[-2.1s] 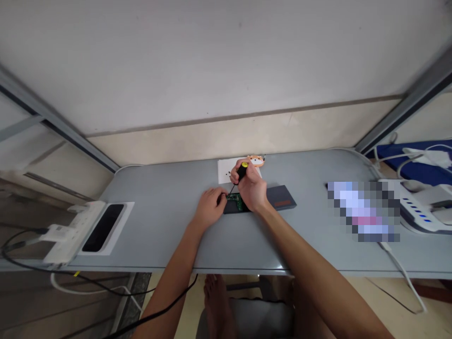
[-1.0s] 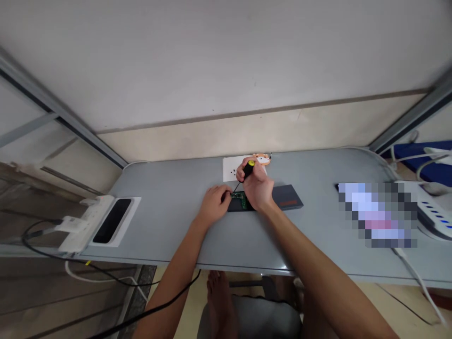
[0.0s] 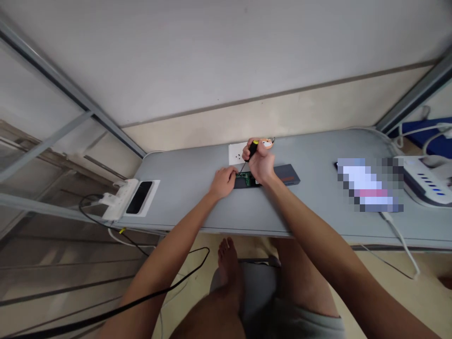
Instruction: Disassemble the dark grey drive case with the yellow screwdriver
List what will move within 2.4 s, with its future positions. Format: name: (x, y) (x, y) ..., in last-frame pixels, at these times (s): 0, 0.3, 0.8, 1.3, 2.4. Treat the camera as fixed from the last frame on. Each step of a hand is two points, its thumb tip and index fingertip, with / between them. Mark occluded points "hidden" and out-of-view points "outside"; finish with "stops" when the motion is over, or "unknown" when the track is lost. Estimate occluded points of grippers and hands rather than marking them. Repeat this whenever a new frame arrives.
left hand: (232, 172)/(238, 174) (232, 172)/(238, 174) (234, 173)/(238, 172) (235, 174)/(235, 173) (230, 170)/(227, 176)
right hand: (259, 134)/(251, 146) (259, 133)/(251, 145) (269, 134)/(262, 147) (271, 138)/(266, 147) (260, 144)/(258, 150)

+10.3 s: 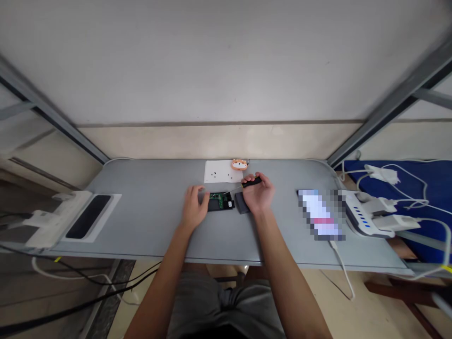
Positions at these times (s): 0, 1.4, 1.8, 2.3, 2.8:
yellow and black screwdriver: (249, 184) (264, 216) stops
green circuit board: (223, 200) (232, 225) stops
left hand: (206, 191)/(205, 191) (233, 226)/(238, 212) (207, 203)/(209, 194) (207, 202)/(206, 190) (207, 202)/(205, 188)
right hand: (258, 174)/(259, 178) (254, 215)/(246, 203) stops

